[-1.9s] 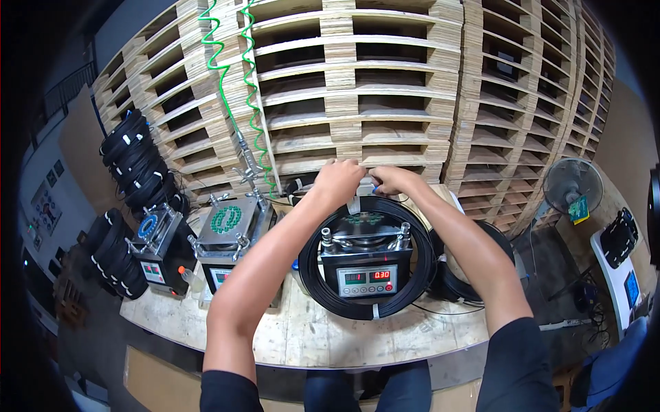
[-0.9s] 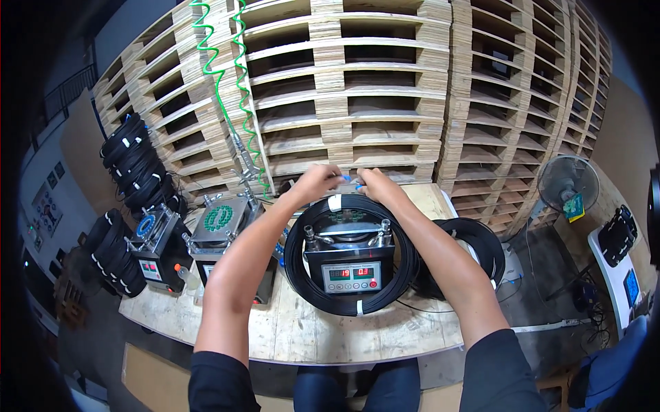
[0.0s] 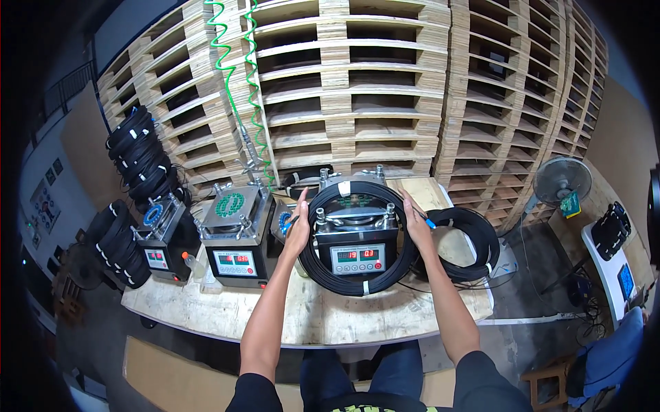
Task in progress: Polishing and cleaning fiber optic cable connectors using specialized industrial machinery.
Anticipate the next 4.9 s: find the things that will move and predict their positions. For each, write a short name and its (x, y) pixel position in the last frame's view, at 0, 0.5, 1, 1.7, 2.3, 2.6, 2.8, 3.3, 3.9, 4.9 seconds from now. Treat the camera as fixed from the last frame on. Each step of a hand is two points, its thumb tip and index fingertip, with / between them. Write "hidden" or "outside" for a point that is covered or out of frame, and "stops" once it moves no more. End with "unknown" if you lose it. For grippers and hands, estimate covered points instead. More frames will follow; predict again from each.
coiled black fiber cable with blue connectors: (357, 238) (361, 250) (356, 353) (358, 350) (359, 336) stops
square metal polishing plate with green holders: (353, 201) (353, 201) (353, 201) (353, 201) (353, 201) (353, 201) (353, 201) (352, 185) (335, 164) (318, 161)
left hand: (302, 202)/(305, 190) (304, 209)/(310, 194) (319, 319)/(323, 310) (326, 325)/(325, 308) (322, 316)/(324, 289) (292, 292)/(304, 270) (308, 204)/(311, 205) (333, 186)/(325, 178) (322, 185)/(321, 192) (316, 199)/(321, 191)
right hand: (407, 199)/(401, 192) (420, 205)/(417, 199) (401, 317)/(398, 309) (393, 323)/(387, 312) (394, 310)/(391, 291) (427, 287)/(407, 273) (408, 214)/(400, 211) (376, 183)/(381, 188) (353, 144)/(354, 152) (389, 183)/(387, 180)

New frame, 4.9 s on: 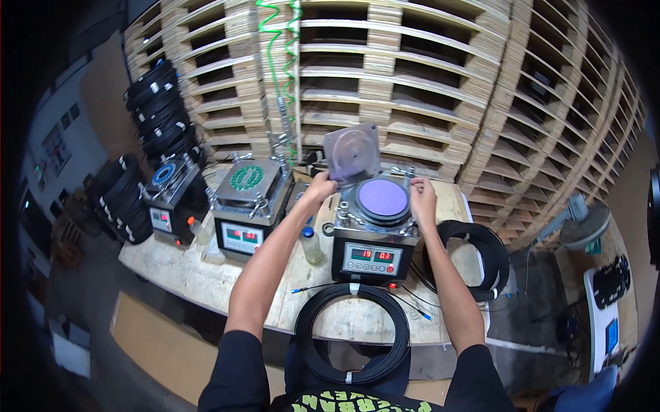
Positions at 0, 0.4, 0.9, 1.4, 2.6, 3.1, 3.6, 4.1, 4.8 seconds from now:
metal air gun on green hose: (285, 128) (286, 126) (281, 111) (353, 161) (421, 187) (375, 186) (393, 162) (440, 170) (456, 191)
left hand: (336, 186)/(343, 178) (276, 122)/(283, 109) (279, 106)/(289, 95) (337, 133)/(362, 131) (334, 179)/(326, 166) (337, 187)/(323, 165) (337, 187)/(326, 163) (369, 186)/(369, 165) (383, 214)/(386, 190)
right hand: (416, 185)/(415, 181) (413, 186)/(409, 181) (418, 188)/(414, 178) (350, 172)/(343, 151) (412, 183)/(407, 183) (374, 179)/(369, 180) (395, 152)/(389, 151) (433, 164)/(429, 163) (442, 186)/(437, 182)

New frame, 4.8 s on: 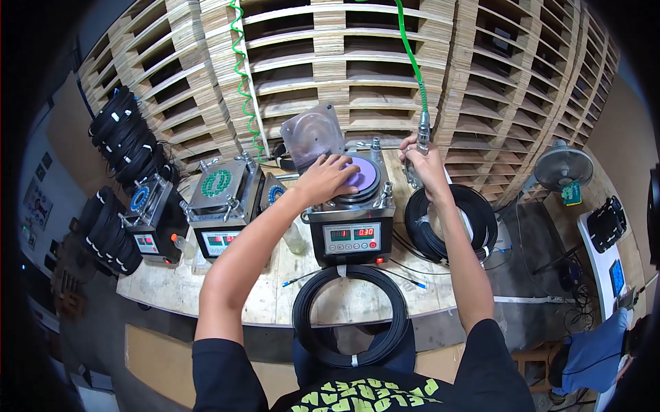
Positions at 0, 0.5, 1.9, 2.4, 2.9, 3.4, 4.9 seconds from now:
metal air gun on green hose: (418, 152) (418, 162) (421, 155) (388, 151) (270, 106) (251, 127) (247, 123)
clear plastic bottle with blue cap: (294, 239) (294, 239) (294, 239) (294, 239) (294, 239) (294, 239) (364, 136)
left hand: (356, 191)/(355, 167) (354, 194)/(366, 183) (346, 194)/(355, 181) (353, 166)/(354, 156) (260, 76)/(269, 77) (251, 101)/(248, 102) (335, 138)/(329, 132)
right hand: (409, 151)/(403, 149) (406, 161)/(401, 158) (411, 152)/(407, 150) (377, 154)/(374, 152) (366, 153)/(363, 155) (383, 161)/(373, 154) (355, 165)/(367, 131)

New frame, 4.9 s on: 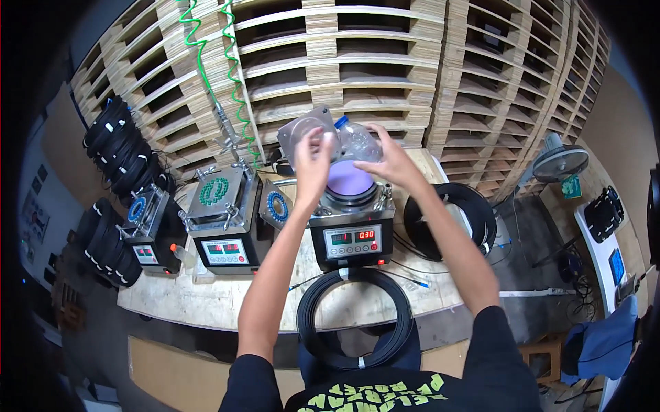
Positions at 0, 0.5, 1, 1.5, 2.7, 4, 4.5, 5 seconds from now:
square metal polishing plate with green holders: (307, 135) (305, 140) (307, 142) (306, 142) (309, 143) (345, 153) (343, 162) (340, 173)
clear plastic bottle with blue cap: (358, 140) (356, 170) (364, 156) (350, 168) (280, 234) (288, 248) stops
left hand: (330, 144)/(323, 138) (298, 163)/(286, 152) (298, 169)/(286, 155) (299, 168)/(287, 154) (287, 231)/(268, 228) (313, 171)/(323, 143) (314, 173)/(309, 158) (315, 182)/(309, 169)
right hand: (350, 169)/(361, 135) (367, 165)/(359, 162) (365, 149)/(365, 152) (365, 169)/(351, 159) (381, 171)/(384, 150) (369, 149)/(375, 142) (369, 161)/(373, 146) (367, 169)/(371, 154)

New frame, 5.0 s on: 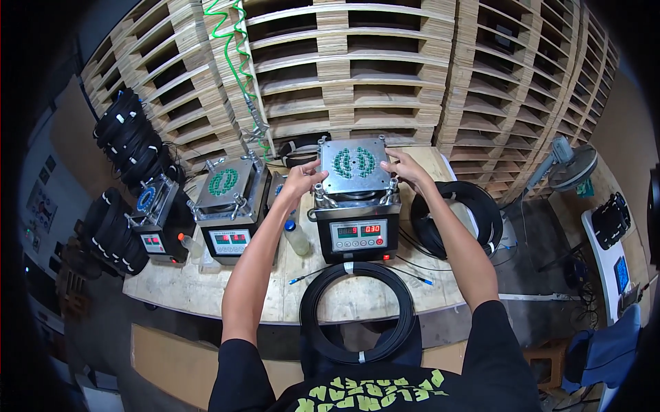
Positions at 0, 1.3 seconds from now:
left hand: (329, 173)/(323, 160) (324, 287)/(314, 277)
right hand: (380, 163)/(385, 148) (389, 289)/(396, 266)

